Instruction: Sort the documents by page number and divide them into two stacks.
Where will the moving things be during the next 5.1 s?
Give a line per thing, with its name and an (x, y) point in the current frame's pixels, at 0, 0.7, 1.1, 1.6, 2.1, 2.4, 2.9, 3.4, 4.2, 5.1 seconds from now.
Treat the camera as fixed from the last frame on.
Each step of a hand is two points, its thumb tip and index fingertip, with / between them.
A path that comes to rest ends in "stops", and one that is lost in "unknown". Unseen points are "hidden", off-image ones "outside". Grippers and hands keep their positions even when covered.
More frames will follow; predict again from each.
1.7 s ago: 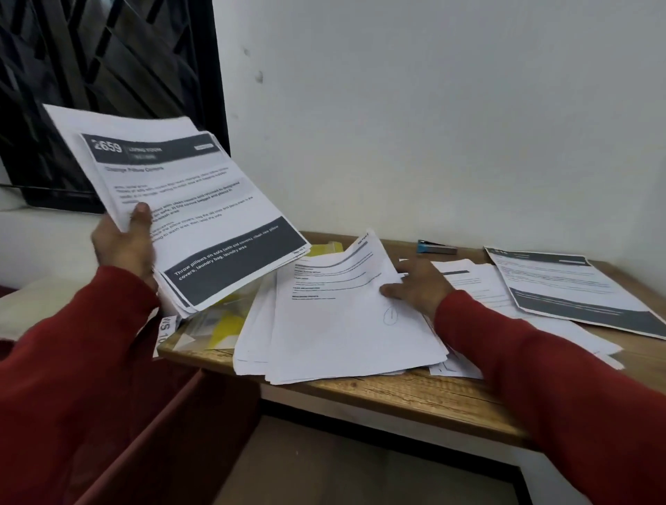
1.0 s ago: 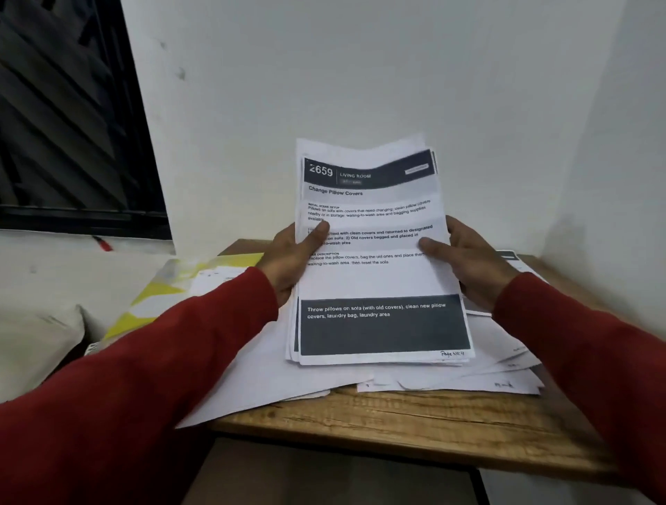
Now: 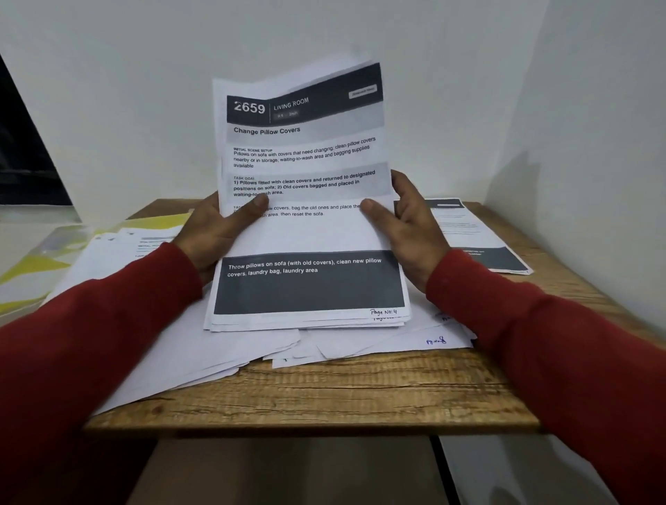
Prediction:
stack of printed documents: (305, 200) (302, 187) (303, 191) (301, 195) (305, 210) (302, 201) (294, 193) (258, 209) (253, 213) (284, 173)
2946 Kitchen sheet with wide dark bands: (468, 234) (468, 234) (468, 234) (468, 234) (468, 234) (441, 236) (484, 135) (342, 149) (332, 150) (430, 125)
2659 Change Pillow Covers sheet: (306, 200) (303, 189) (304, 191) (302, 195) (307, 210) (303, 201) (296, 193) (247, 198) (229, 185) (286, 173)
left hand: (264, 197)/(269, 189) (263, 199)/(264, 183) (265, 200)/(266, 186) (270, 203)/(268, 189) (271, 211)/(277, 206) (261, 206)/(265, 196) (253, 199)/(255, 188) (247, 197)/(250, 188) (244, 191)/(249, 182) (244, 183)/(255, 179)
right hand: (363, 204)/(362, 179) (368, 194)/(365, 173) (373, 189)/(364, 175) (380, 182)/(365, 179) (388, 182)/(370, 195) (464, 246)/(477, 214) (519, 167)/(521, 162) (401, 181)/(396, 176) (408, 172)/(387, 178) (462, 164)/(451, 169)

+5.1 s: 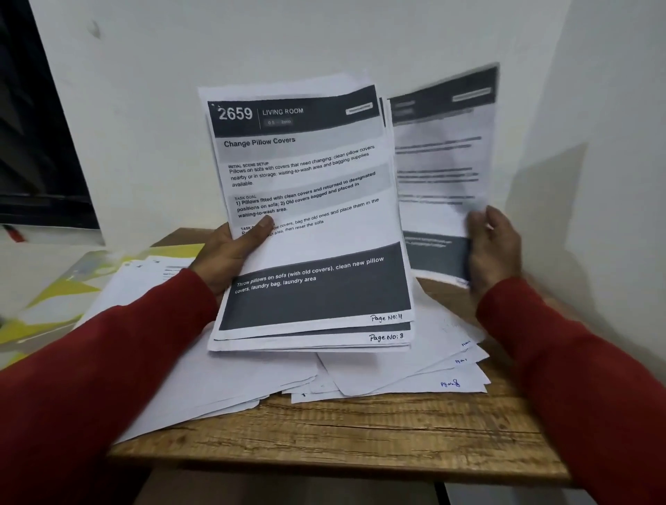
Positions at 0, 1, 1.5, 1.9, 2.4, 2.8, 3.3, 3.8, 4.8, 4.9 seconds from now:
stack of printed documents: (307, 213) (314, 253) (315, 223) (313, 222) (311, 223) (315, 235) (318, 236) (309, 222) (316, 234) (318, 232)
2946 Kitchen sheet with wide dark bands: (442, 177) (428, 318) (418, 286) (419, 289) (415, 270) (419, 292) hidden hidden hidden hidden
2659 Change Pillow Covers sheet: (309, 213) (354, 182) (509, 167) (497, 168) (416, 194) hidden hidden hidden hidden hidden
3791 Refill Dish Soap sheet: hidden (299, 299) (315, 231) (314, 231) (312, 230) (315, 243) (336, 228) (508, 190) hidden hidden
1426 Wash Colander sheet: hidden hidden hidden hidden hidden hidden (240, 306) (311, 229) (317, 239) (320, 237)
left hand: (271, 222)/(280, 218) (280, 232)/(287, 232) (277, 228)/(282, 222) (276, 228)/(283, 222) (273, 228)/(279, 223) (284, 235)/(289, 230) (281, 223)/(284, 229) (273, 223)/(278, 222) (279, 228)/(283, 228) (281, 229)/(288, 229)
right hand: (472, 212)/(461, 215) (409, 219)/(409, 249) (528, 214)/(517, 224) (508, 212)/(496, 216) (407, 236)/(396, 226) (397, 233)/(378, 236) (398, 229)/(402, 238) (544, 221)/(540, 236) (382, 227)/(400, 223) (384, 234)/(402, 231)

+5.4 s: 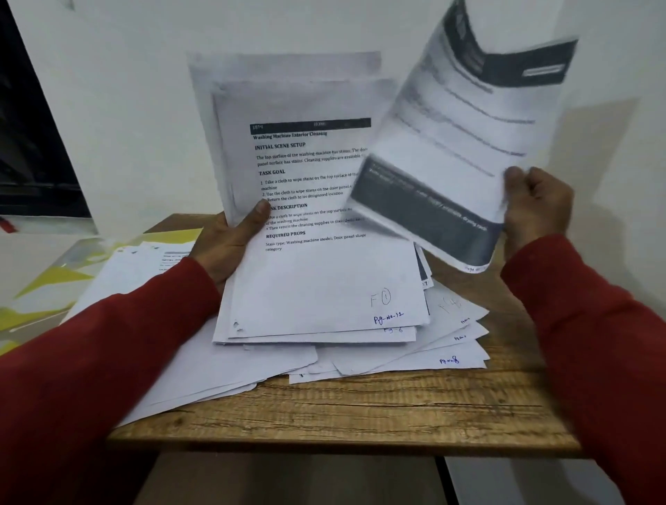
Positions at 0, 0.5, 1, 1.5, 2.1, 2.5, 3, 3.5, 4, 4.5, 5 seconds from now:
stack of printed documents: (310, 208) (310, 196) (318, 214) (317, 215) (304, 209) (247, 194) (268, 202) (169, 148) (248, 171) (275, 197) (289, 212)
1426 Wash Colander sheet: (463, 141) (438, 170) hidden hidden hidden hidden hidden hidden hidden hidden hidden
Washing Machine Cleaning sheet: (317, 213) (313, 195) (321, 213) (318, 212) (453, 126) (433, 149) (428, 154) (406, 271) (427, 305) (436, 329) (436, 329)
2946 Kitchen sheet with narrow dark bands: hidden hidden hidden hidden (308, 215) (252, 193) (274, 204) (175, 155) (250, 174) (279, 201) (314, 203)
left hand: (270, 205)/(278, 205) (263, 197)/(278, 197) (270, 202)/(283, 208) (270, 204)/(279, 208) (262, 199)/(273, 204) (214, 181)/(215, 191) (230, 192)/(229, 199) (131, 149)/(125, 148) (195, 164)/(203, 165) (229, 191)/(239, 193) (239, 197)/(257, 203)
right hand: (506, 171)/(516, 200) (438, 191)/(429, 198) (394, 199)/(373, 204) (376, 224)/(377, 204) (475, 173)/(466, 168) (467, 178)/(458, 173) (460, 183)/(454, 177) (436, 265)/(423, 230) (443, 285)/(438, 272) (405, 212)/(419, 225) (381, 222)/(389, 238)

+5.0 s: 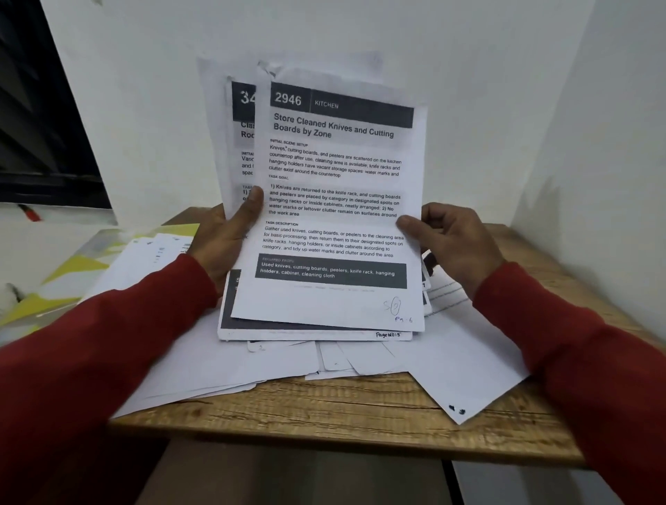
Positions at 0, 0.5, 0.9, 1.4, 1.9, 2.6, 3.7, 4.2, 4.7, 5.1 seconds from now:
stack of printed documents: (307, 208) (299, 205) (260, 182) (211, 162) (225, 178) (272, 217) (288, 213) (286, 201) (282, 203) (258, 185)
2946 Kitchen sheet with narrow dark bands: (333, 200) (436, 157) (425, 171) (414, 177) (443, 167) (511, 151) (486, 168) (455, 181) (461, 174) (463, 174)
3414 Living Room sheet: (241, 208) (304, 208) (264, 184) (214, 165) (227, 181) (274, 222) (289, 218) (281, 200) (279, 203) (256, 180)
left hand: (259, 192)/(276, 198) (256, 193)/(267, 197) (224, 175)/(228, 181) (174, 170)/(175, 172) (182, 178)/(183, 185) (233, 203)/(239, 221) (241, 202)/(265, 206) (230, 198)/(264, 203) (241, 210)/(265, 213) (213, 196)/(245, 202)
right hand: (401, 221)/(407, 237) (490, 181)/(480, 189) (479, 188)/(467, 187) (466, 197)/(457, 191) (486, 194)/(477, 191) (551, 191)/(541, 185) (527, 194)/(517, 190) (504, 198)/(490, 198) (510, 196)/(498, 188) (513, 196)/(501, 188)

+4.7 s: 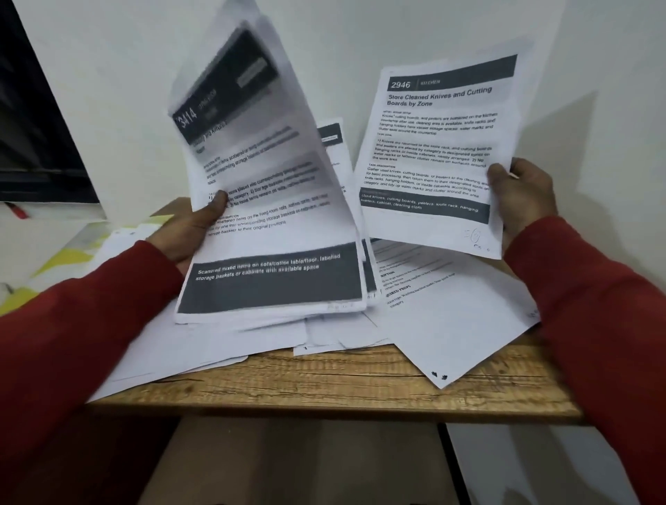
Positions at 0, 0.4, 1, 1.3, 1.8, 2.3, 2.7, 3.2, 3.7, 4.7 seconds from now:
stack of printed documents: (265, 187) (240, 170) (268, 180) (268, 205) (265, 174) (265, 176) (265, 172) (262, 166) (269, 193) (279, 196)
2946 Kitchen sheet with narrow dark bands: (442, 151) (445, 150) (403, 171) (411, 166) (421, 155) (417, 157) (416, 156) (420, 167) (415, 162) (389, 182)
3414 Living Room sheet: (262, 187) (238, 165) (268, 178) (270, 208) (265, 179) (266, 182) (265, 178) (262, 169) (271, 198) (279, 198)
left hand: (224, 195)/(248, 198) (194, 182)/(228, 188) (218, 187)/(239, 192) (222, 193)/(232, 196) (212, 174)/(231, 174) (214, 174)/(233, 173) (213, 173)/(231, 167) (208, 171)/(227, 166) (222, 185)/(235, 187) (230, 193)/(254, 195)
right hand: (490, 170)/(479, 163) (493, 170)/(482, 163) (446, 192)/(436, 187) (455, 186)/(447, 180) (462, 178)/(451, 168) (455, 178)/(445, 167) (458, 177)/(447, 164) (463, 183)/(453, 174) (458, 179)/(448, 170) (389, 205)/(377, 191)

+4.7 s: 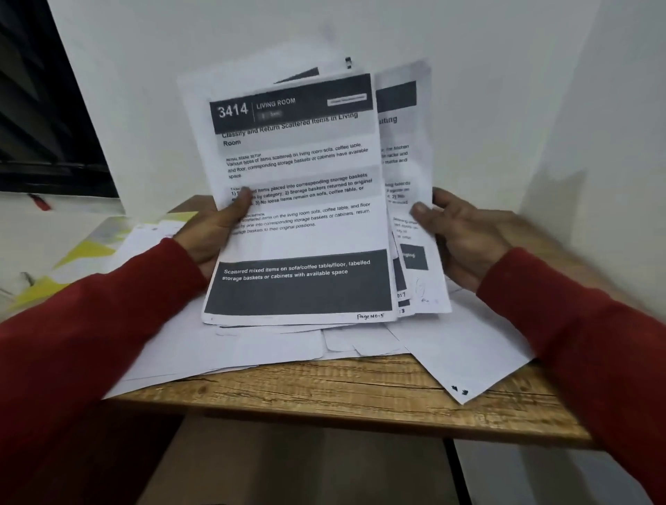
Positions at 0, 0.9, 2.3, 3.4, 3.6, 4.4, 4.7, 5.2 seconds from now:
stack of printed documents: (299, 198) (321, 205) (305, 176) (309, 192) (310, 195) (315, 188) (313, 185) (318, 183)
3414 Living Room sheet: (299, 200) (321, 207) (448, 167) (418, 252) (418, 284) (427, 289) hidden hidden
2747 Clean Door Panel sheet: hidden hidden (305, 170) (309, 192) (312, 195) (322, 181) stops
left hand: (251, 193)/(275, 196) (269, 196)/(290, 196) (246, 172)/(269, 166) (257, 185)/(276, 185) (258, 188)/(274, 186) (247, 175)/(270, 173) stops
right hand: (411, 211)/(399, 196) (384, 222)/(394, 209) (456, 181)/(444, 186) (409, 182)/(405, 190) (393, 208)/(415, 203) (402, 194)/(410, 199) (406, 193)/(414, 198) (408, 188)/(409, 196)

